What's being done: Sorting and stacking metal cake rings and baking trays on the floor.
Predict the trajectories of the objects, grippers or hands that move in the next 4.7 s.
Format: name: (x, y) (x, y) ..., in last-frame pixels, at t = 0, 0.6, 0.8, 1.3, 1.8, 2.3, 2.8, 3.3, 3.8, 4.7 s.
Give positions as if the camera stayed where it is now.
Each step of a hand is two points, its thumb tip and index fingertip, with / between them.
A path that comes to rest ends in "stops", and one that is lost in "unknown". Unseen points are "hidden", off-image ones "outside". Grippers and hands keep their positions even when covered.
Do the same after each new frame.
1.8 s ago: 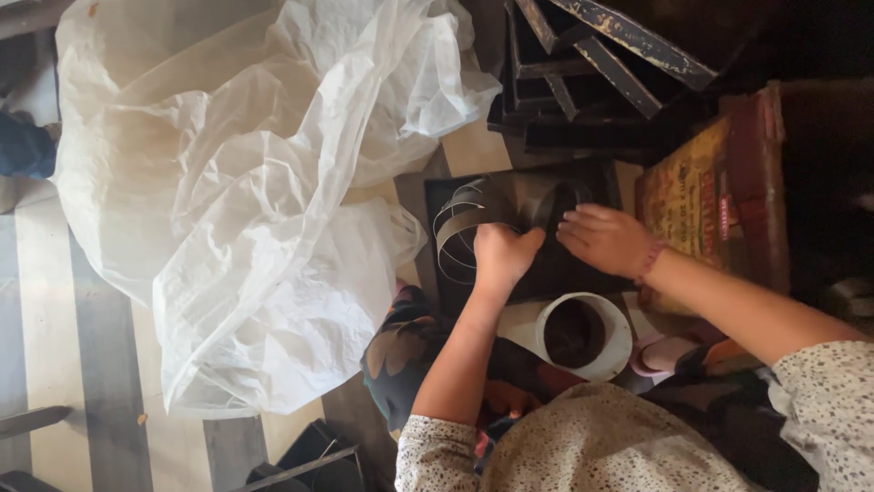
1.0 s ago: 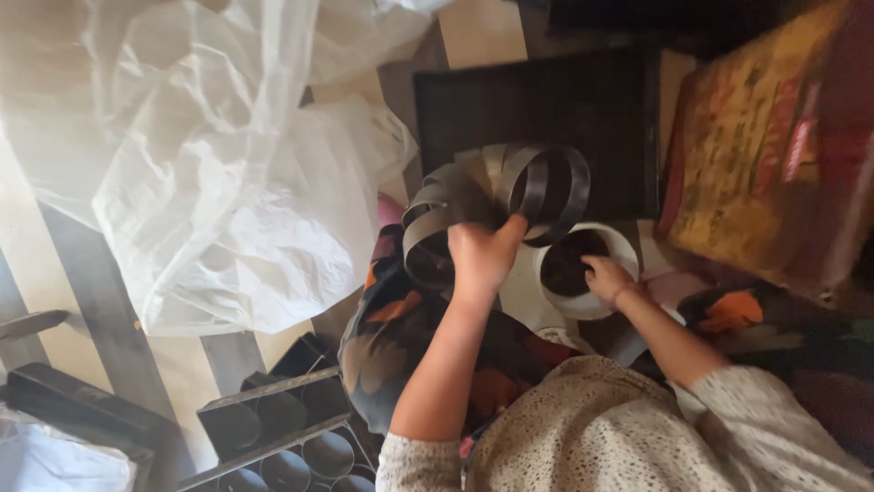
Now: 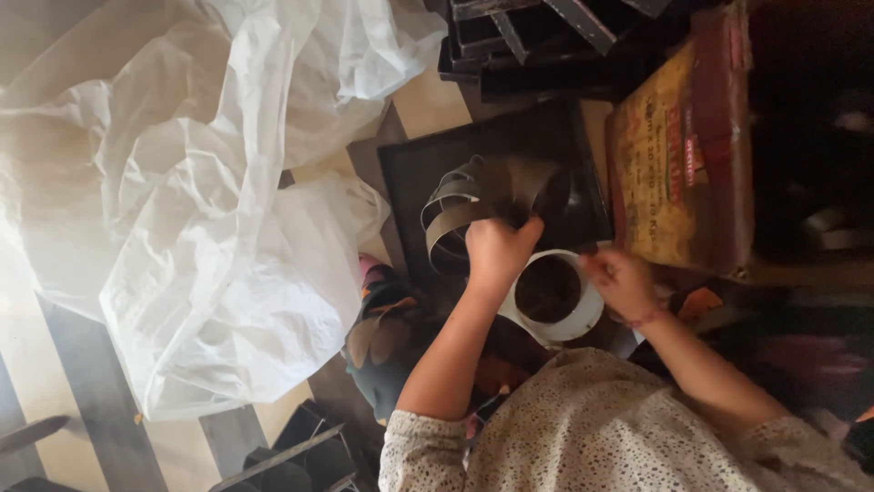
bunch of metal cake rings: (489, 202) (492, 197) (487, 205) (484, 205) (489, 205) (501, 205) (499, 207) (496, 211) (514, 204) (520, 214)
left hand: (536, 216)/(519, 219) (525, 212)/(511, 221) (519, 218)/(503, 233) (518, 212)/(499, 221) (496, 201)/(491, 191) (524, 205)/(513, 191) (514, 205)/(492, 181) (518, 207)/(499, 189) (515, 208)/(512, 194) (528, 216)/(519, 201)
right hand: (578, 262)/(586, 266) (547, 242)/(538, 229) (559, 240)/(543, 228) (560, 235)/(545, 225) (542, 242)/(548, 227) (545, 246)/(560, 239) (558, 238)/(554, 224) (563, 242)/(556, 230) (583, 236)/(567, 227) (538, 263)/(532, 231)

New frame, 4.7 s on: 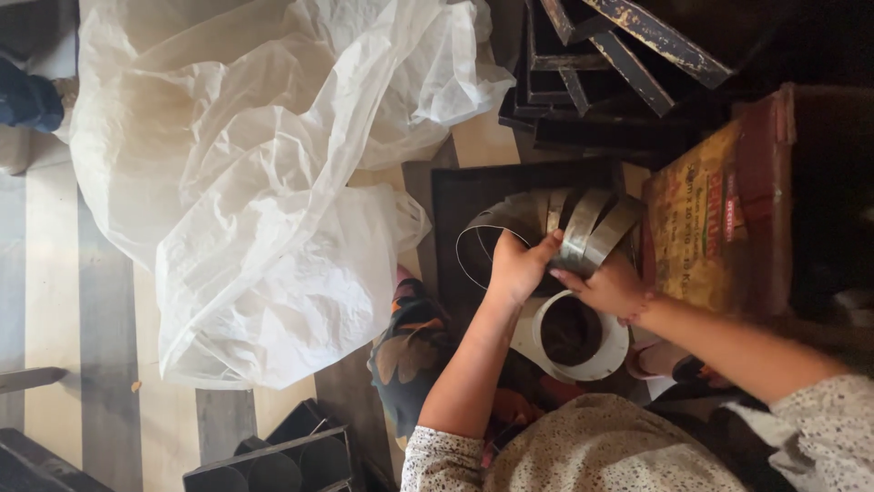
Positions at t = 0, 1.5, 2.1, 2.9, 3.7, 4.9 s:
bunch of metal cake rings: (549, 230) (552, 239) (565, 237) (572, 226) (576, 226) (584, 236)
left hand: (558, 230)/(550, 217) (545, 224)/(545, 212) (535, 223)/(541, 216) (546, 218)/(547, 209) (554, 226)/(555, 218) (538, 217)/(543, 215)
right hand: (559, 279)/(557, 248) (576, 277)/(568, 264) (579, 277)/(575, 269) (573, 266)/(574, 255) (563, 277)/(567, 253) (583, 255)/(569, 247)

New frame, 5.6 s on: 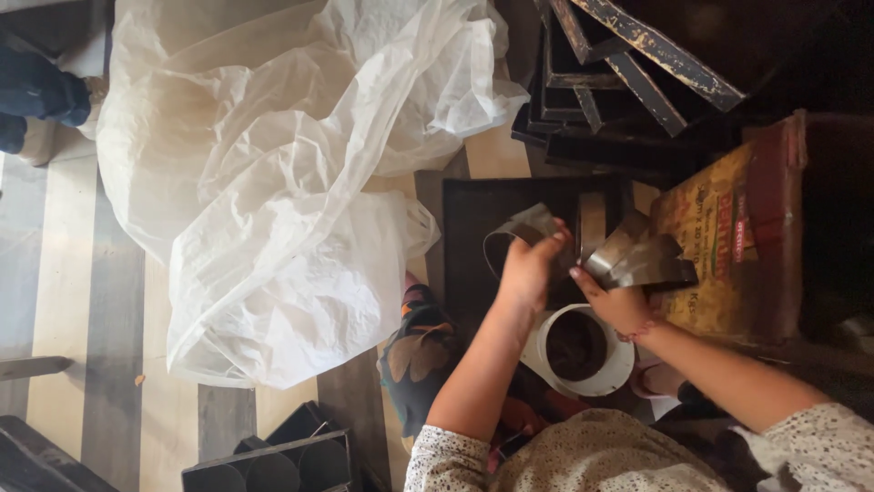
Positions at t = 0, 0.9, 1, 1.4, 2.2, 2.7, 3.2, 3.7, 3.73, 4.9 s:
bunch of metal cake rings: (594, 246) (600, 251) (599, 241) (610, 231) (606, 256) (601, 252) (605, 264) (640, 265) (642, 266) hidden
metal cake ring: hidden hidden hidden hidden hidden hidden hidden (510, 208) (511, 205) (550, 221)
metal cake ring: hidden hidden hidden hidden hidden hidden hidden (477, 244) (476, 241) (510, 246)
left hand: (555, 234)/(560, 226) (556, 233)/(562, 234) (561, 233)/(559, 237) (553, 226)/(553, 221) (544, 231)/(551, 234) (551, 229)/(560, 230) (553, 237)/(563, 243) (527, 227)/(537, 231) (521, 224)/(532, 229) (526, 229)/(540, 243)
right hand: (584, 270)/(586, 268) (579, 289)/(582, 277) (569, 285)/(577, 276) (596, 258)/(591, 252) (566, 294)/(571, 279) (576, 289)/(571, 277) (584, 288)/(579, 276) (586, 287)/(582, 273) (589, 287)/(583, 274) (556, 283)/(550, 275)

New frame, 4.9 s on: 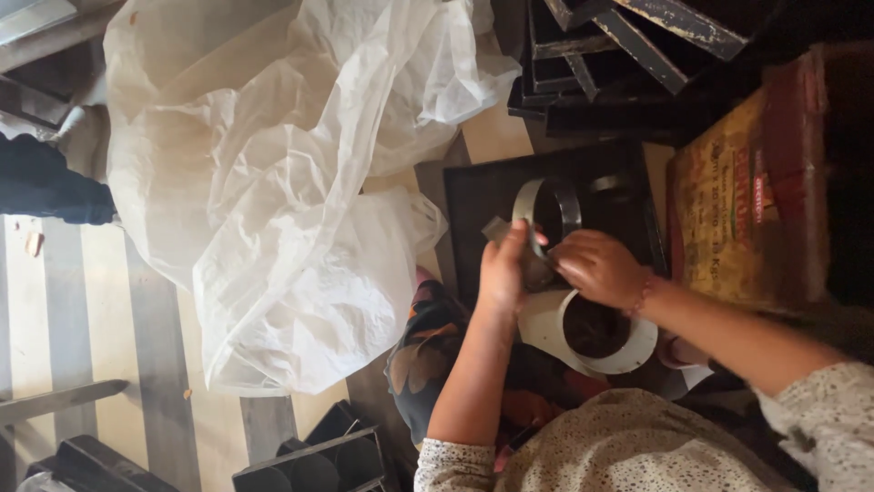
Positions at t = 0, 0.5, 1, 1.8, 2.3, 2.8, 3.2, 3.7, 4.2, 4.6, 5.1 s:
metal cake ring: (546, 212) (550, 218) (546, 230) (569, 240) hidden hidden hidden hidden hidden hidden hidden
metal cake ring: (505, 243) (490, 239) (494, 245) (464, 256) (512, 249) (529, 238) (527, 233) (544, 222) (506, 227) (537, 247) (522, 236)
left hand: (521, 224)/(536, 237) (532, 226)/(540, 235) (537, 234)/(543, 242) (481, 225)/(500, 227) (494, 230)/(526, 240) (502, 235)/(518, 245) (510, 233)/(530, 245) (521, 237)/(528, 248) (494, 247)/(488, 243) (492, 291)/(485, 275) (495, 273)/(497, 272)
right hand: (559, 275)/(552, 268) (559, 270)/(558, 262) (568, 268)/(561, 257) (576, 267)/(578, 257) (527, 284)/(526, 278) (543, 277)/(536, 265) (543, 267)/(534, 259) (547, 254)/(540, 244) (570, 319)/(565, 311) (559, 335)/(569, 317) (528, 311)/(529, 310)

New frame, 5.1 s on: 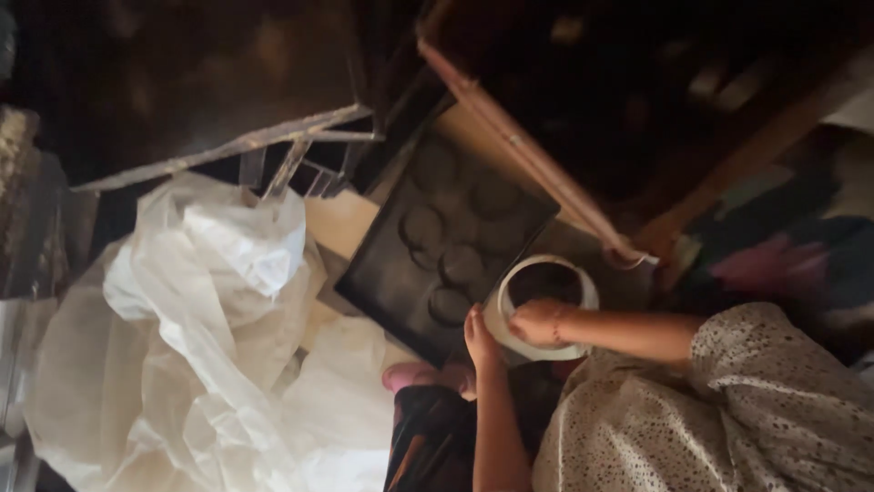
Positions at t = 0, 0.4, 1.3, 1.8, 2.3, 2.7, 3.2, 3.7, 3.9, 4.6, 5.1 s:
bunch of metal cake rings: hidden hidden outside outside outside (538, 124) (455, 285) (426, 328) (392, 345) (403, 341) (394, 310)
left hand: (472, 310)/(476, 301) (428, 329)/(418, 288) (418, 340)/(430, 344) (417, 329)/(428, 331) (432, 318)/(442, 319) (429, 306)/(446, 308) (392, 333)/(431, 318) (363, 369)/(397, 310) (334, 409)/(394, 332) (330, 395)/(395, 332) (365, 351)/(411, 301)
right hand: (514, 332)/(517, 325) (465, 358)/(432, 328) outside outside outside (562, 212)/(550, 107) (475, 337)/(471, 308) (444, 269)/(425, 287) (411, 281)/(393, 327) (434, 276)/(403, 315) (419, 296)/(375, 316)

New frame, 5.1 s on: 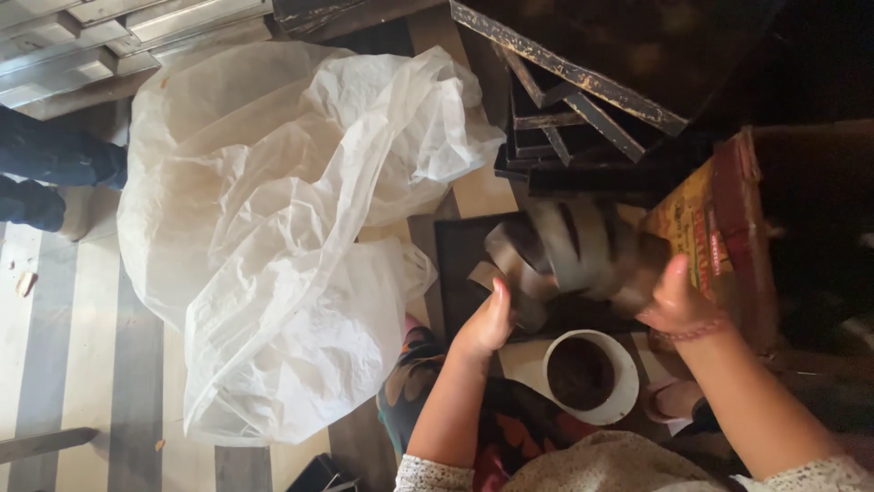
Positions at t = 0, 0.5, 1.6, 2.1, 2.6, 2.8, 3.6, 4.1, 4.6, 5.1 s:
bunch of metal cake rings: (571, 260) (558, 277) (542, 243) (526, 245) (512, 254) (505, 246) (507, 250) (521, 247) (533, 252) (527, 247)
left hand: (496, 271)/(538, 277) (494, 256)/(536, 269) (548, 267)/(537, 243) (547, 267)/(529, 246) (536, 268)/(513, 241) (532, 260)/(509, 239) (533, 264)/(508, 239) (513, 254)/(507, 243) (513, 254)/(517, 246) (528, 255)/(524, 244)
right hand: (678, 247)/(580, 247) (661, 249)/(589, 261) (573, 293)/(572, 270) (563, 291)/(553, 278) (557, 285)/(557, 280) (552, 287)/(548, 279) (566, 285)/(550, 277) (580, 274)/(566, 269) (564, 291)/(570, 284) (554, 292)/(551, 284)

